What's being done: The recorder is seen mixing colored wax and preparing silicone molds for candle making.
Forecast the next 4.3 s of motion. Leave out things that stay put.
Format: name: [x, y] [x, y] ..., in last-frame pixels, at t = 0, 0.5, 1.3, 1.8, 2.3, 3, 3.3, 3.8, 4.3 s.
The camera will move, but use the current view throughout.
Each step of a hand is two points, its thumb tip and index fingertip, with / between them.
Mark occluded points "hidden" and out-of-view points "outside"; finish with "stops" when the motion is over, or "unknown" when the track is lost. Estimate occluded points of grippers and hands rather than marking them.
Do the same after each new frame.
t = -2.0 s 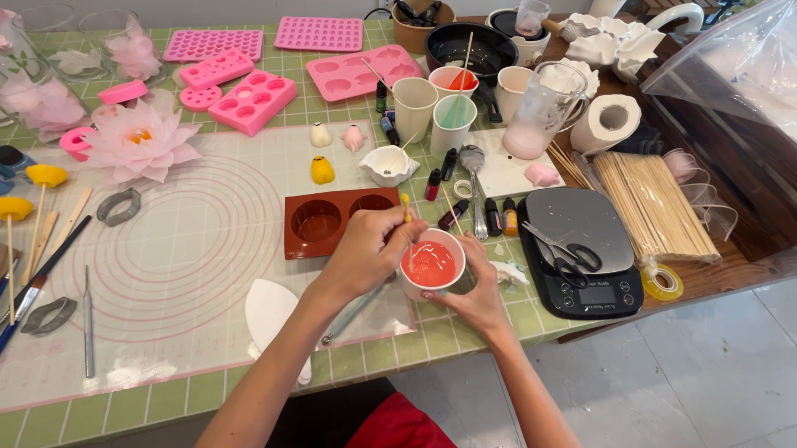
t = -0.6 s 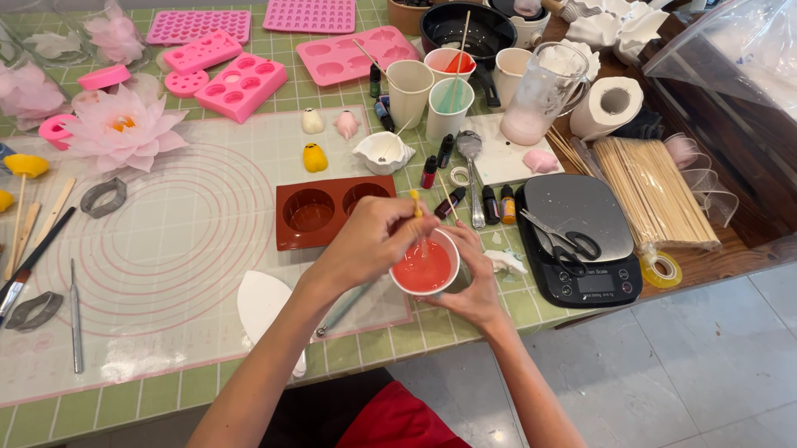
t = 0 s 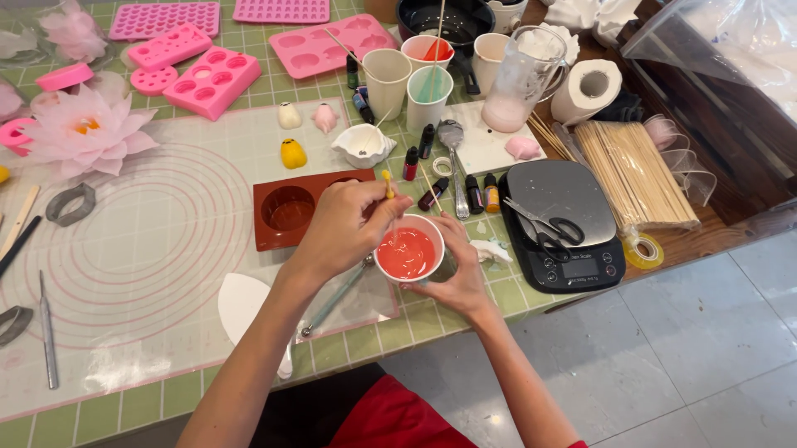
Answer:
paper cup of coral-red melted wax: [410, 250] [410, 249] [412, 248] [409, 244] [416, 246] [408, 192] [382, 144] [370, 70] outside
wooden stirring stick with yellow tip: [392, 212] [392, 211] [373, 198] [374, 219] [339, 216] [291, 122] [249, 41] outside outside
left hand: [405, 203]/[403, 207] [404, 205]/[399, 209] [381, 178]/[383, 188] [396, 206]/[388, 211] [361, 192]/[360, 202] [301, 106]/[317, 122] [256, 48]/[275, 68] outside/[269, 12] outside
right hand: [402, 288]/[417, 225] [403, 284]/[421, 224] [404, 283]/[423, 223] [404, 284]/[423, 220] [398, 278]/[420, 225] [394, 213]/[407, 167] [367, 166]/[381, 120] [355, 98]/[369, 53] outside

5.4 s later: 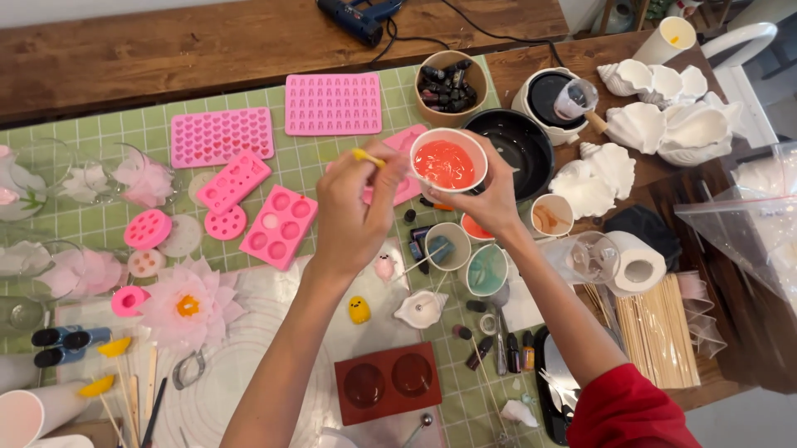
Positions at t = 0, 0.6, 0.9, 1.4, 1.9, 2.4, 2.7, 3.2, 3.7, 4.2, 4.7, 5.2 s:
paper cup of coral-red melted wax: [448, 162] [547, 214] [563, 249] [554, 257] [508, 290] [455, 316] [446, 320] [436, 321] [427, 326] [426, 320] [428, 343] [465, 413]
wooden stirring stick with yellow tip: [401, 171] [443, 347] [505, 353] [493, 347] [516, 399] stops
left hand: [401, 160]/[398, 167] [413, 370]/[421, 359] [479, 386]/[503, 368] [470, 386]/[487, 367] [464, 323]/[439, 267] [457, 358]/[443, 275] [446, 359]/[438, 281] [440, 361]/[426, 288] [432, 369]/[414, 291] [440, 362]/[413, 283] [438, 389]/[411, 305] [355, 407]/[333, 352]
right hand: [431, 194]/[452, 137] [519, 242]/[557, 186] [535, 277]/[574, 220] [528, 284]/[559, 227] [489, 328]/[500, 256] [451, 364]/[443, 273] [442, 371]/[434, 267] [437, 386]/[429, 263] [433, 392]/[425, 269] [417, 357]/[431, 273] [422, 370]/[435, 296] [448, 428]/[478, 376]

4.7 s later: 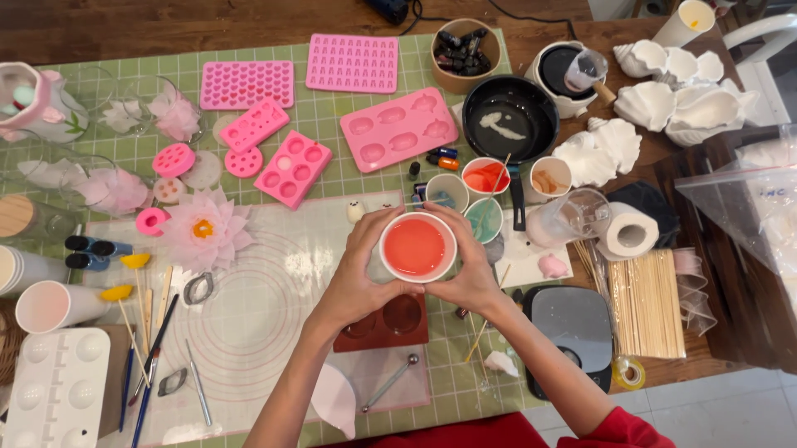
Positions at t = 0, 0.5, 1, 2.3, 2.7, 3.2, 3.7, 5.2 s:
paper cup of coral-red melted wax: [416, 248] [453, 337] [462, 349] stops
small glass pouring cup with wooden handle: [585, 70] [585, 70] [585, 70] [585, 70] [585, 70] [585, 70] [585, 70] [570, 83]
left hand: [423, 290]/[403, 214] [353, 316]/[337, 268] [350, 338]/[343, 298] [395, 333]/[399, 312] [393, 328]/[399, 313] [395, 319]/[398, 316] [408, 291]/[401, 290] [331, 150]/[326, 151]
right hand: [412, 281]/[426, 213] [438, 354]/[468, 310] [443, 362]/[483, 336] [470, 318]/[473, 298] [467, 312]/[471, 292] [470, 309]/[473, 290] [610, 248]/[614, 233] [569, 121]/[573, 120]

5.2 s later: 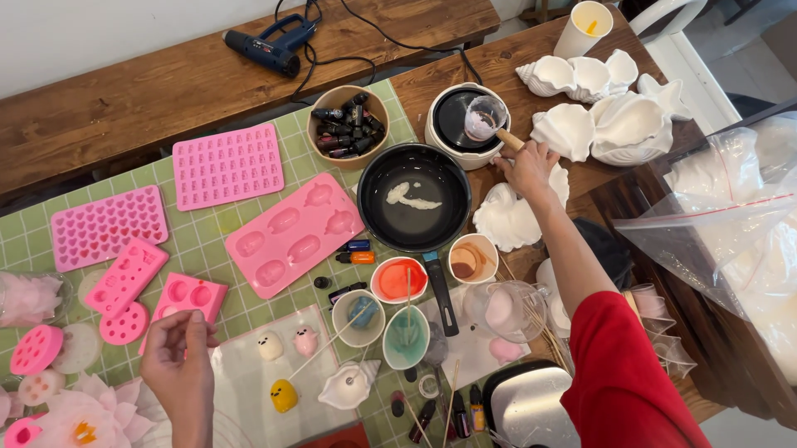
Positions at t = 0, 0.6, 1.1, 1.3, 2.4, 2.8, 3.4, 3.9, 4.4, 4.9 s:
small glass pouring cup with wooden handle: [484, 118] [487, 119] [487, 117] [488, 119] [487, 117] [457, 223] outside outside outside outside
left hand: [194, 316]/[192, 314] [198, 320]/[195, 318] [242, 274]/[242, 272] [241, 277]/[241, 276] [191, 340]/[193, 337] [154, 422]/[157, 415] outside outside outside outside
right hand: [494, 160]/[499, 156] [490, 162]/[503, 158] [491, 164]/[506, 154] [495, 164]/[511, 156] [508, 148]/[503, 160] [500, 260]/[492, 252] outside outside outside outside

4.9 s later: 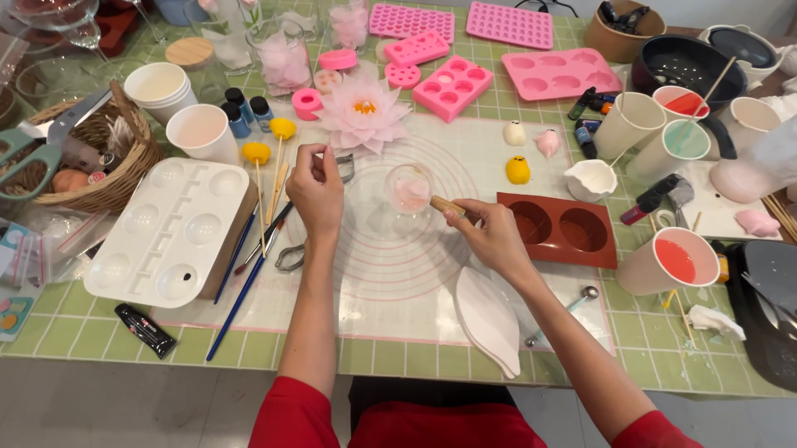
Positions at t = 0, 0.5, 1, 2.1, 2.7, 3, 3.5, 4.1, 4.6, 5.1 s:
small glass pouring cup with wooden handle: [410, 189] [399, 187] [387, 187] [425, 182] [414, 178] [391, 178] [379, 177] [413, 172] [432, 175] [402, 179]
left hand: [330, 148]/[326, 153] [322, 150]/[319, 153] [315, 149]/[313, 154] [313, 151]/[311, 156] stops
right hand: [448, 216]/[450, 202] [434, 212]/[441, 197] [423, 211]/[429, 196] [459, 206]/[467, 191] [449, 200]/[456, 185] [426, 201]/[431, 187] [415, 198]/[422, 185] [446, 195]/[454, 181] [463, 196]/[471, 185] [437, 201]/[443, 188]

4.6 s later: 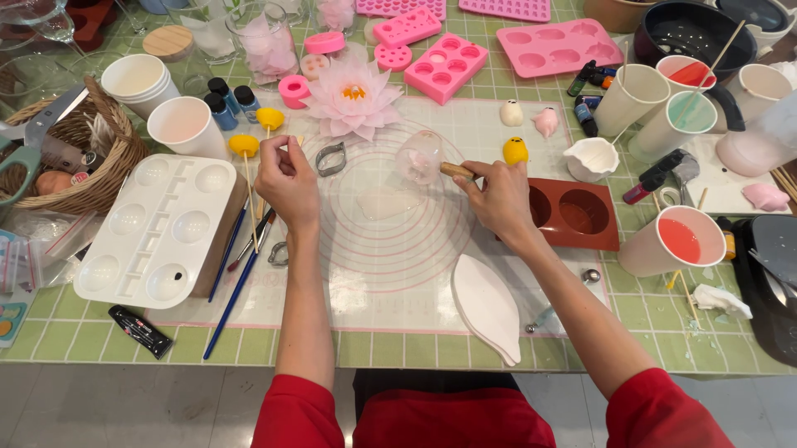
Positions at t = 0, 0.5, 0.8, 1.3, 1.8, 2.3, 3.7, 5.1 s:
small glass pouring cup with wooden handle: [421, 158] [390, 165] [406, 165] [396, 164] [395, 165] [396, 162] [531, 71] outside
right hand: [454, 179]/[462, 166] [427, 185]/[433, 172] [442, 187]/[449, 173] [430, 185]/[437, 171] [433, 185]/[439, 171] [431, 183]/[438, 168] [602, 88]/[574, 115] outside

